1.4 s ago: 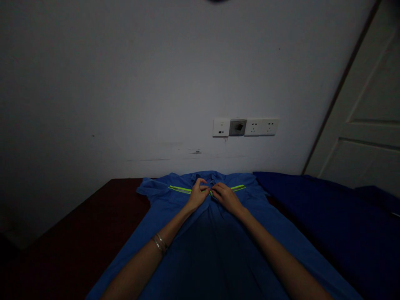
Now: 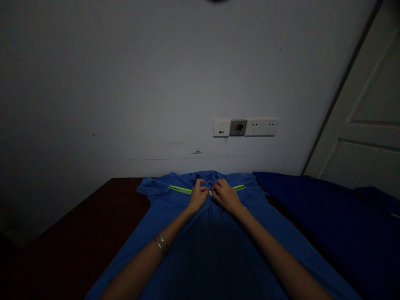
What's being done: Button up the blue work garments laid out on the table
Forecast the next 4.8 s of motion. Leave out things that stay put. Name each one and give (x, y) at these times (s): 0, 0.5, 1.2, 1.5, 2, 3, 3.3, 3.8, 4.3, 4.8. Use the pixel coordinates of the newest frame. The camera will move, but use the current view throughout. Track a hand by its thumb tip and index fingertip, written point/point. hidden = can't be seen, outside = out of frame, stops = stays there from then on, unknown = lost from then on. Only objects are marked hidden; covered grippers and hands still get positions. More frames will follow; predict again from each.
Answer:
left hand: (208, 189)/(206, 184) (210, 191)/(213, 187) (209, 194)/(212, 192) stops

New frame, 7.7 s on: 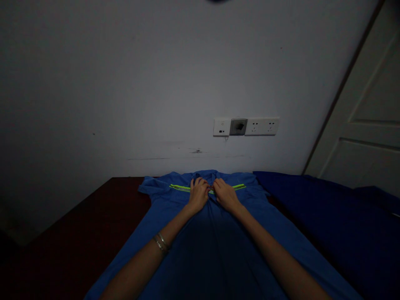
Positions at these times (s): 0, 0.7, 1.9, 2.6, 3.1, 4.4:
right hand: (218, 190)/(213, 189) (213, 190)/(212, 189) (215, 186)/(214, 189) (214, 191)/(214, 192) (214, 190)/(214, 190) (225, 180)/(222, 177)

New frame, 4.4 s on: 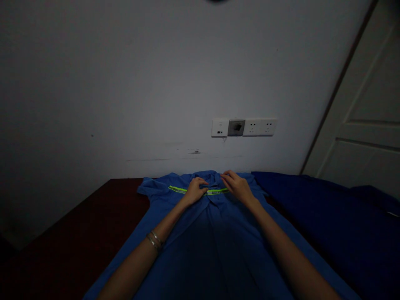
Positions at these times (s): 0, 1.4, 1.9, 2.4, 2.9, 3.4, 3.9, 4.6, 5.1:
blue work shirt with neon stripe: (212, 237) (215, 258) (214, 260) (214, 258) (214, 254) (214, 253) (214, 254) (213, 257) (214, 250)
left hand: (206, 188)/(208, 185) (192, 237)/(191, 237) (201, 245)/(199, 243) (202, 226)/(206, 224) (205, 223)/(210, 222) (204, 219)/(211, 216) (204, 218)/(213, 216) (205, 219)/(211, 217) (207, 221)/(212, 220)
right hand: (223, 180)/(220, 177) (225, 218)/(223, 219) (215, 228)/(206, 218) (212, 226)/(210, 224) (218, 222)/(214, 219) (223, 218)/(227, 214) (228, 215)/(225, 215) (220, 211)/(218, 212) (217, 208)/(216, 210)

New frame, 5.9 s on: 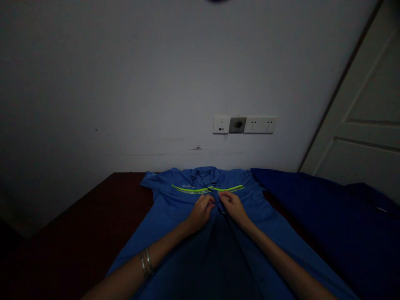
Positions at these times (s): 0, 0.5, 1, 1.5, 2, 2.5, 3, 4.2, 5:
blue work shirt with neon stripe: (214, 233) (215, 235) (214, 237) (214, 237) (215, 238) (215, 238) (215, 239) (215, 239) (214, 247)
left hand: (213, 205)/(216, 204) (212, 205)/(213, 203) (212, 204)/(213, 203) (211, 204)/(212, 204) (210, 204)/(212, 203) (211, 204)/(210, 198) (210, 204)/(214, 200) (212, 204)/(214, 204) (205, 222)/(212, 222)
right hand: (220, 196)/(218, 197) (220, 198)/(217, 200) (219, 201)/(216, 201) (218, 204)/(214, 202) (216, 205)/(212, 204) (216, 205)/(214, 205) (217, 205)/(214, 206) (217, 206)/(214, 207) (231, 196)/(227, 196)

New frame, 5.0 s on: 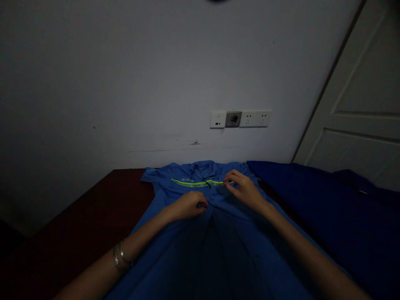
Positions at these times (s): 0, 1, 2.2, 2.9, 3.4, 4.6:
blue work shirt with neon stripe: (212, 230) (211, 240) (212, 240) (214, 243) (217, 252) (216, 254)
left hand: (203, 209)/(209, 209) (205, 227)/(206, 227) (210, 225)/(214, 222) (213, 225)/(216, 222) (215, 226)/(217, 223) (218, 224)/(217, 226)
right hand: (226, 184)/(223, 185) (219, 226)/(214, 217) (230, 222)/(230, 220) (233, 219)/(232, 221) (226, 216)/(224, 220) (224, 217)/(218, 218)

